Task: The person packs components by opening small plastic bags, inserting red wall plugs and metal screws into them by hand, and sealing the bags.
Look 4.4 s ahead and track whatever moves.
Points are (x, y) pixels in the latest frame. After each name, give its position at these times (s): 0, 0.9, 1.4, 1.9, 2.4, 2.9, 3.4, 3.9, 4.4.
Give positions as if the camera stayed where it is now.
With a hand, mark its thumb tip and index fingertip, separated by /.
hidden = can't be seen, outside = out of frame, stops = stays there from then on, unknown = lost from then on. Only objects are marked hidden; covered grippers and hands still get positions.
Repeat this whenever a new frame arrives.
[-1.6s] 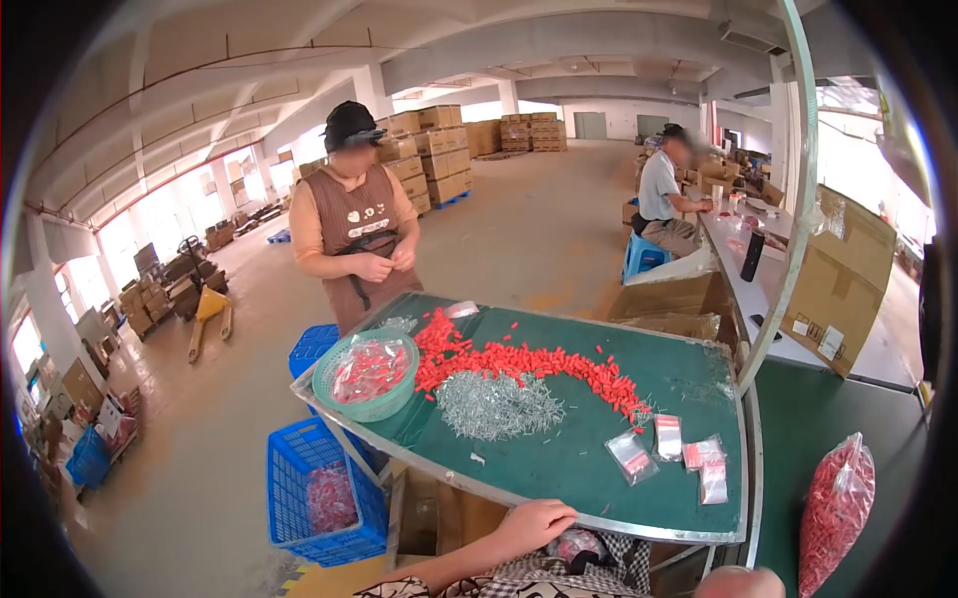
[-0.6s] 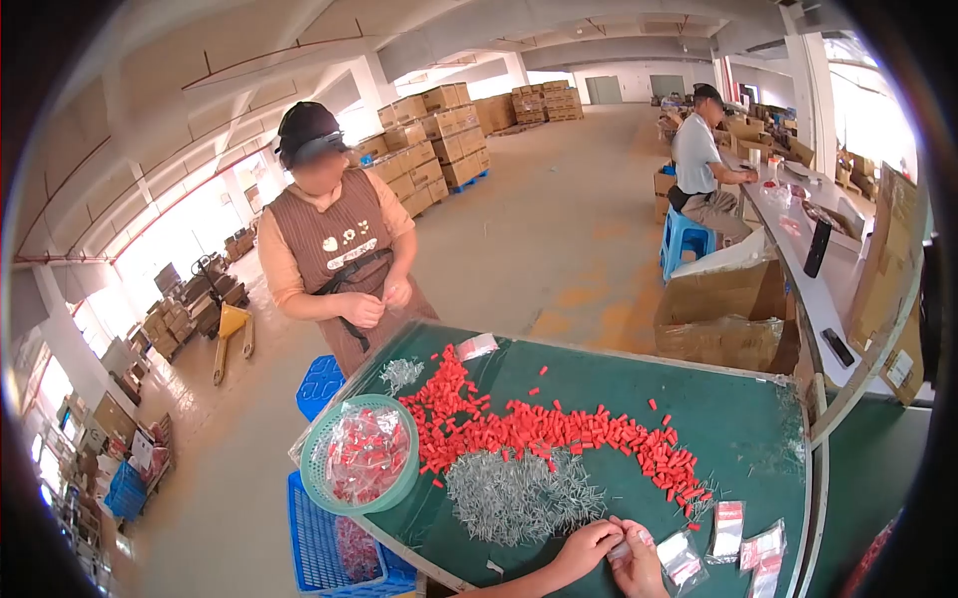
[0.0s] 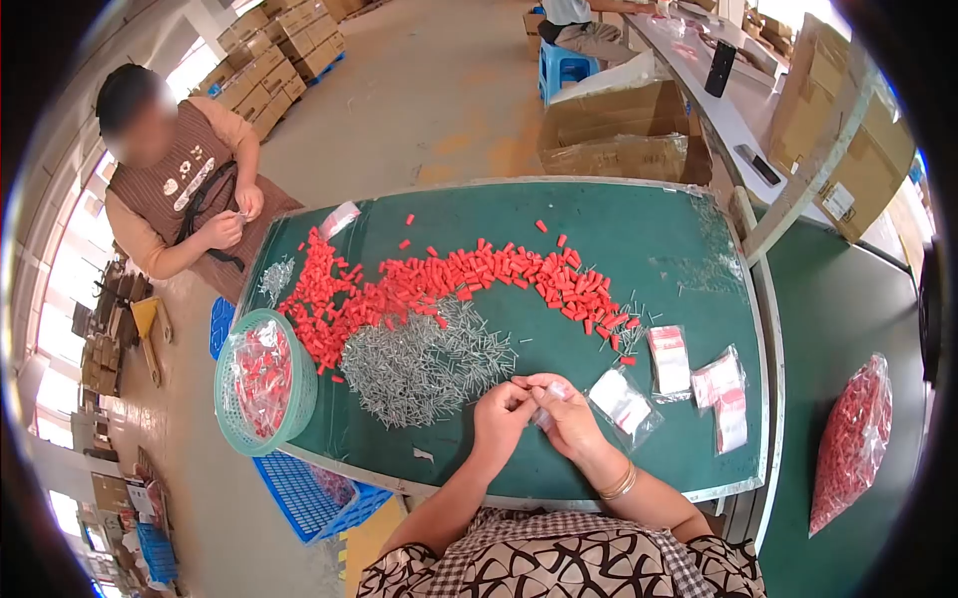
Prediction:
bundle of small zip bags: (549, 407) (556, 396) (567, 392) (553, 404) (559, 413) (565, 409) (575, 405) (569, 412) (570, 414)
small clear zip bag: hidden (535, 399) (522, 383) (516, 414) (523, 427) (531, 416) (537, 405) (538, 408) (548, 387)
left hand: (535, 399)/(532, 399) (529, 398)/(529, 400) (502, 387)/(504, 386) (502, 407)/(512, 370) (515, 414)/(518, 405) (523, 409)/(525, 407) (526, 399)/(521, 393) (533, 411)/(530, 413) (538, 405)/(540, 400)
right hand: (541, 386)/(530, 380) (546, 382)/(540, 372) (561, 373)/(554, 362) (524, 406)/(527, 397) (534, 420)/(532, 417) (538, 413)/(539, 417) (549, 411)/(548, 413) (547, 416)/(552, 418) (554, 410)/(559, 409)

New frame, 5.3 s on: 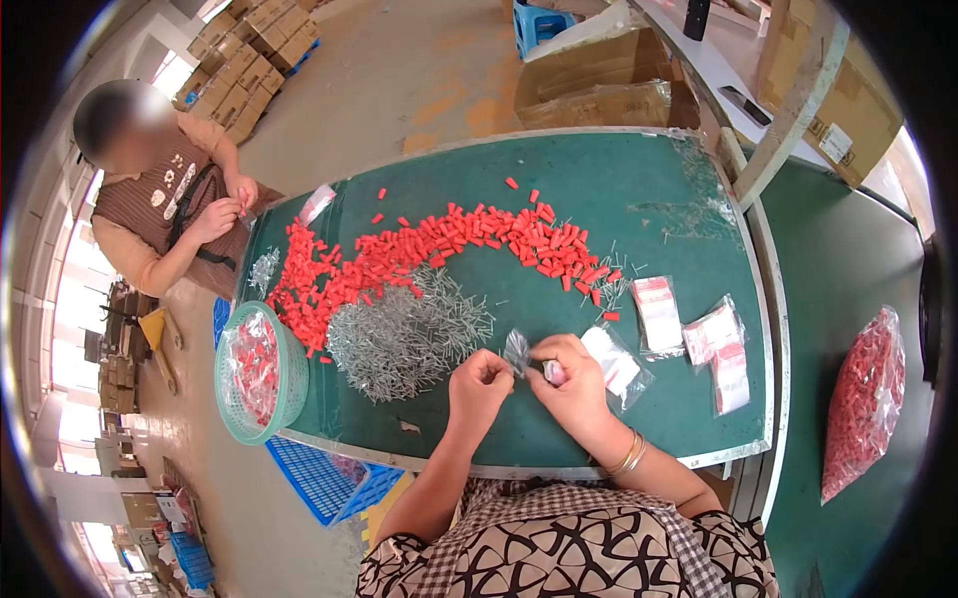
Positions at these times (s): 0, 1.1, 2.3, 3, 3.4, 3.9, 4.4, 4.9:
bundle of small zip bags: (554, 372) (530, 401) (531, 396) (536, 389) (528, 412) (527, 403) (520, 406) (528, 396)
small clear zip bag: (516, 353) (509, 396) (510, 387) (512, 387) (513, 387) (503, 381) (504, 396) (509, 395)
left hand: (509, 370)/(505, 375) (499, 397)/(499, 397) (506, 379)/(506, 378) (504, 388)/(506, 373) (508, 385)/(507, 369) (500, 384)/(493, 357) stops
right hand: (530, 371)/(535, 351) (508, 420)/(500, 370) (513, 414)/(509, 375) (526, 390)/(527, 381) (524, 404)/(529, 402) (515, 407)/(510, 381) (510, 419)/(496, 379) (506, 417)/(502, 376)

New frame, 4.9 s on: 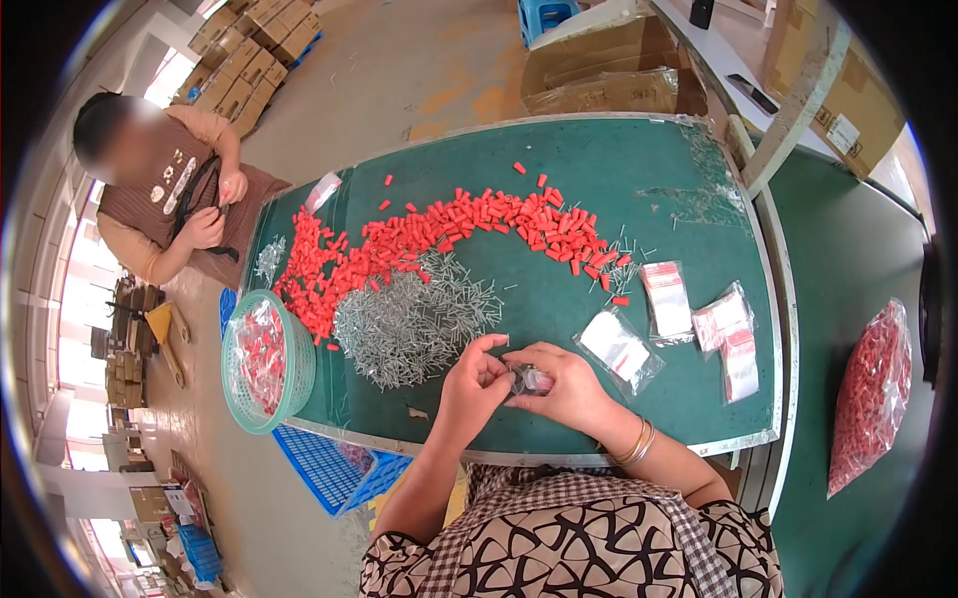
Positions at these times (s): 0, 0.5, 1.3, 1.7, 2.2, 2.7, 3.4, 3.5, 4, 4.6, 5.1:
bundle of small zip bags: (537, 381) (542, 373) (546, 370) stops
small clear zip bag: (518, 380) (521, 374) (524, 370) stops
pinch of metal screws: hidden hidden hidden hidden (477, 320) (479, 346) (470, 342) (468, 340) (471, 329) hidden hidden
left hand: (510, 376)/(503, 340) (470, 342)/(465, 326) (471, 336)/(472, 325) (477, 336)/(472, 329) (470, 329)/(467, 326) (479, 345)/(482, 340) (468, 345)/(466, 336) (468, 345)/(466, 335) (475, 331)/(475, 326) (534, 277)/(536, 259) (564, 249)/(567, 238)

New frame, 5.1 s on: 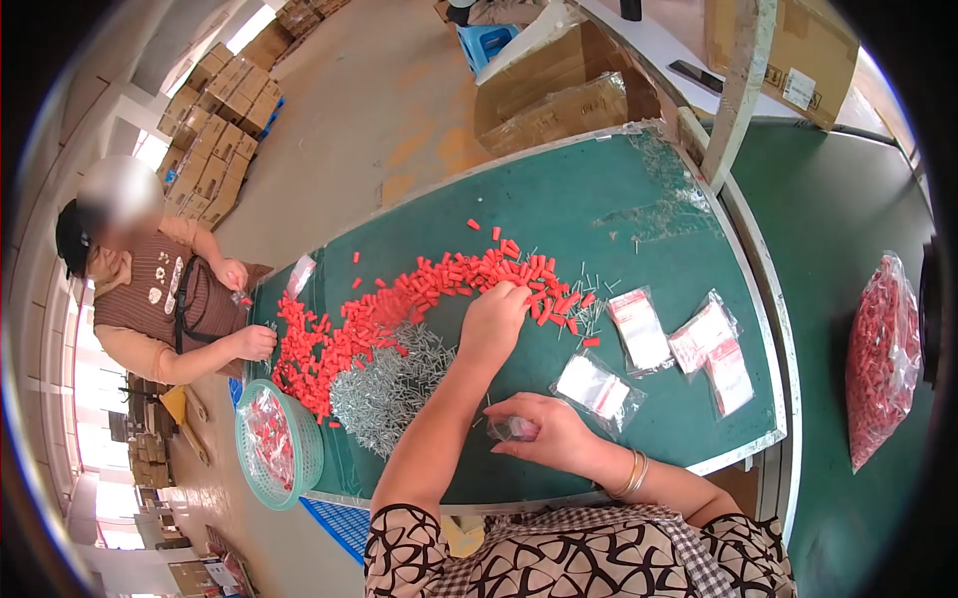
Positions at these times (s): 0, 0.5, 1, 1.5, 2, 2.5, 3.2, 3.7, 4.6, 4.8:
bundle of small zip bags: (522, 429) (531, 411) (531, 415) (531, 418) (535, 413) (534, 413) (535, 411) (534, 413) (524, 424) (520, 421)
few red wall plugs: (525, 293) (490, 408) (510, 417) (496, 416) hidden hidden (498, 422) hidden hidden hidden
left hand: (523, 303)/(525, 292) (497, 413)/(498, 393) (492, 424)/(495, 405) (485, 424)/(483, 417) (486, 423)/(483, 415) (493, 420)/(490, 413) (482, 422)/(480, 418) (486, 426)/(484, 422) (396, 450)/(386, 435) (516, 439)/(504, 418)
right hand: (500, 450)/(491, 412) (503, 437)/(499, 395) (505, 440)/(497, 399) (501, 428)/(498, 398) (509, 415)/(508, 409) stops

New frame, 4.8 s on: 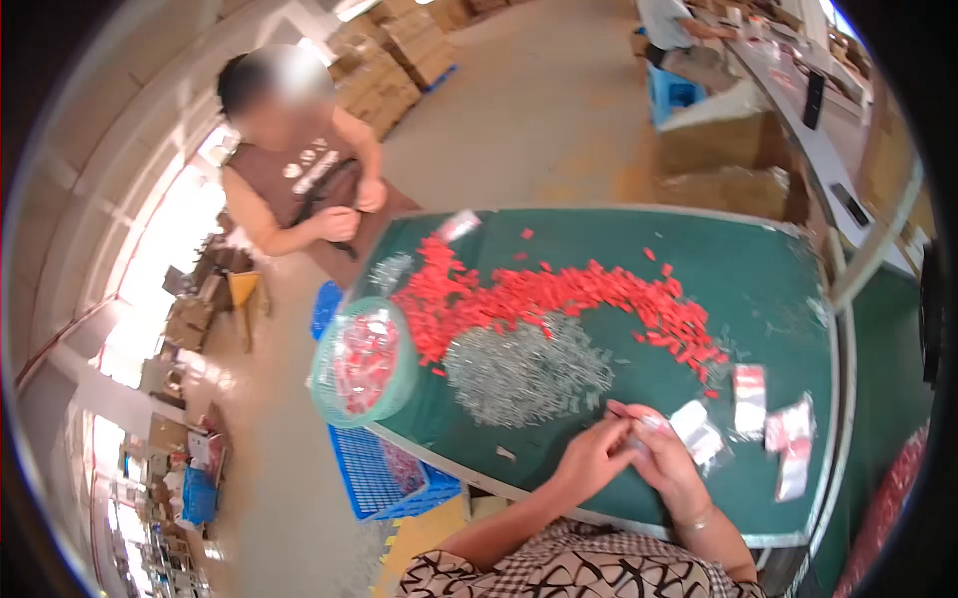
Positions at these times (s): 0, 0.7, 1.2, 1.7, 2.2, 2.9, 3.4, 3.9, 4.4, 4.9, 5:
bundle of small zip bags: (647, 432) (652, 428) (665, 415) (657, 429) (645, 437) (650, 438) stops
small clear zip bag: hidden (634, 434) (613, 411) (625, 416) (614, 439) (613, 451) (610, 436) (621, 407) (636, 415) (646, 408) (645, 408)
left hand: (631, 448)/(630, 426) (626, 427)/(624, 424) (598, 409)/(600, 407) (612, 420)/(611, 416) (611, 426)/(614, 411) (619, 423)/(618, 424) (616, 415)/(614, 414) (624, 425)/(622, 422) (625, 423)/(621, 423) (633, 420)/(630, 422) (631, 418)/(628, 423)
right hand: (640, 426)/(627, 409) (652, 416)/(638, 401) (658, 411)/(650, 401) (629, 430)/(634, 420) (622, 437)/(621, 438) (626, 432)/(630, 443) (630, 433)/(623, 435) (636, 430)/(638, 426) (636, 432)/(648, 436) stops

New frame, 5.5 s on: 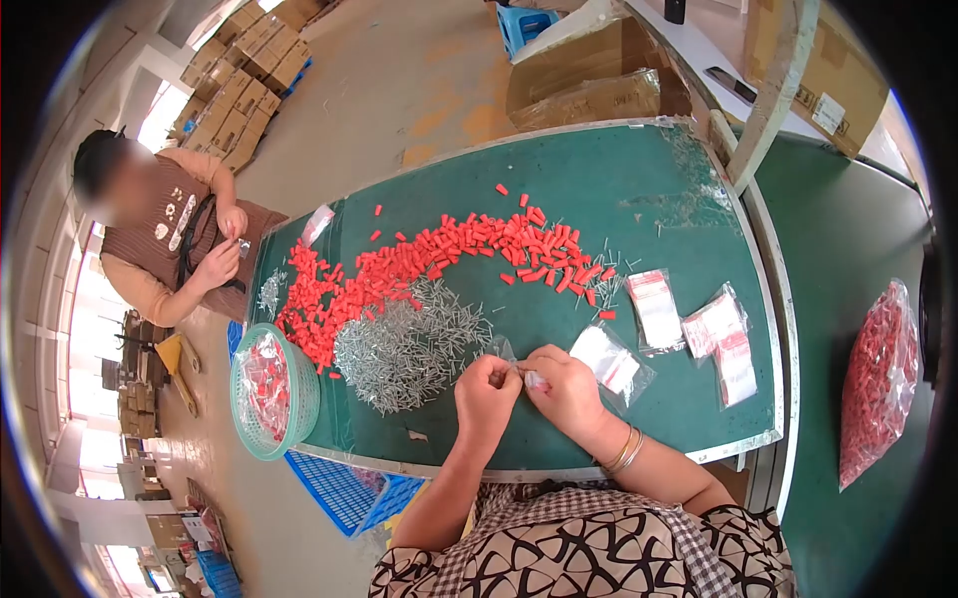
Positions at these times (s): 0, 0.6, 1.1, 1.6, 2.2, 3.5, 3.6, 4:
bundle of small zip bags: (536, 383) (536, 380) (531, 389) (533, 386) (539, 378) (544, 373) (548, 369) (557, 359)
small clear zip bag: (506, 356) (516, 357) (503, 365) (509, 380) (516, 378) (519, 372) (523, 368) (533, 358)
pinch of metal screws: hidden hidden hidden hidden hidden (473, 363) (473, 365) (511, 366)
left hand: (511, 369)/(509, 373) (518, 368)/(510, 353) (503, 369)/(493, 344) (506, 377)/(498, 346) (470, 368)/(464, 351) (470, 364)/(470, 360) (471, 366)/(470, 362) (508, 373)/(504, 367)
right hand: (530, 379)/(530, 373) (533, 377)/(541, 373) (522, 399)/(509, 353) (513, 404)/(510, 361) (512, 406)/(507, 364) (517, 399)/(512, 360) (518, 394)/(516, 355) (525, 383)/(523, 342)

